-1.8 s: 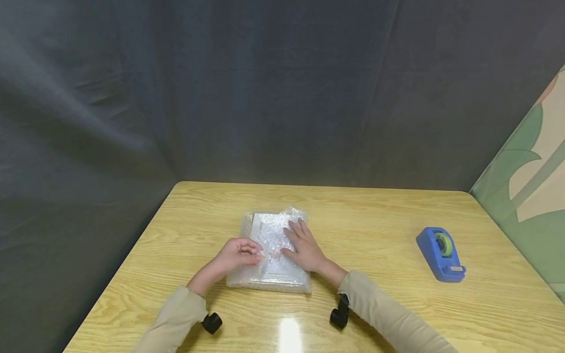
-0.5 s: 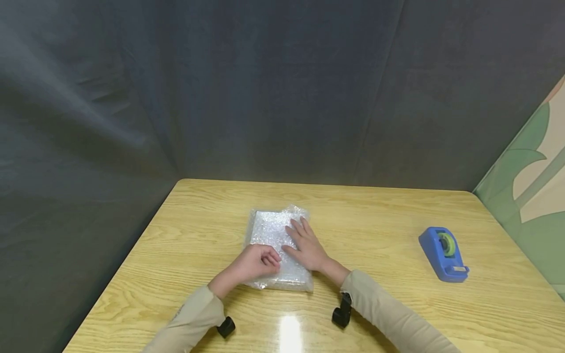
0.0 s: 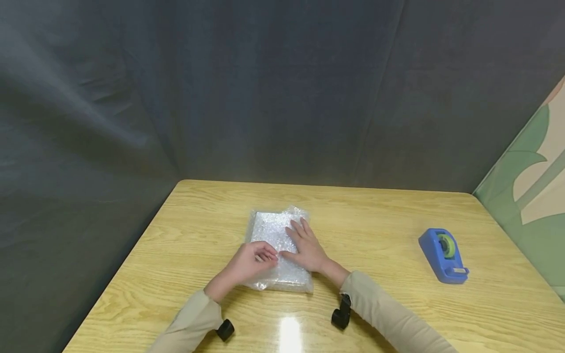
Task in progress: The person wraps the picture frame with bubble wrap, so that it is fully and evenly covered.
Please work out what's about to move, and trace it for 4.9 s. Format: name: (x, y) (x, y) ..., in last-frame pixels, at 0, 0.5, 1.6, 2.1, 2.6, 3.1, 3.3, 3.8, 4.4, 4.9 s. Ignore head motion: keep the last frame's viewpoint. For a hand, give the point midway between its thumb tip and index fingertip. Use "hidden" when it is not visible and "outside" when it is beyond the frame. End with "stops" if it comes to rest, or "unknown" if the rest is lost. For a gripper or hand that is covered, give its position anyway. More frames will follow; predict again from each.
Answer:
left hand: (282, 259) (247, 240) (258, 239) (268, 242) (271, 244) (272, 245) (278, 244) (283, 243) stops

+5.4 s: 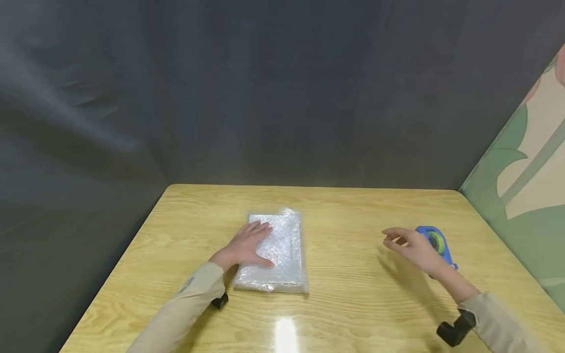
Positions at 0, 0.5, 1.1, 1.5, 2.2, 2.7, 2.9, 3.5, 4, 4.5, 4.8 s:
strip of clear tape: hidden hidden (447, 261) (448, 261) (457, 269) (453, 280) (451, 284) (456, 293) (455, 272) (449, 270) (449, 268)
right hand: (389, 238) (450, 253) (453, 266) (456, 266) (466, 277) unknown

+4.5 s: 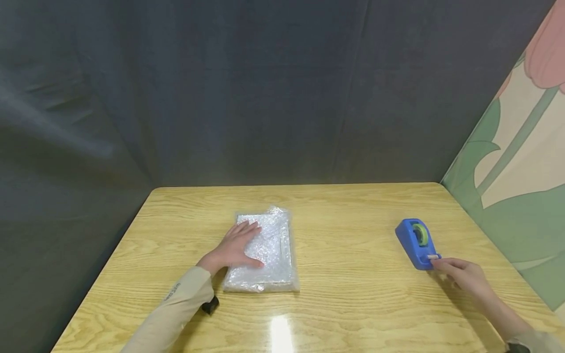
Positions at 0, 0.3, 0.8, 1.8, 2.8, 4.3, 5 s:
strip of clear tape: (433, 261) (432, 259) (434, 265) (328, 220) (265, 236) stops
right hand: (439, 266) (439, 266) (441, 267) (333, 222) (272, 236) (275, 234) (273, 241)

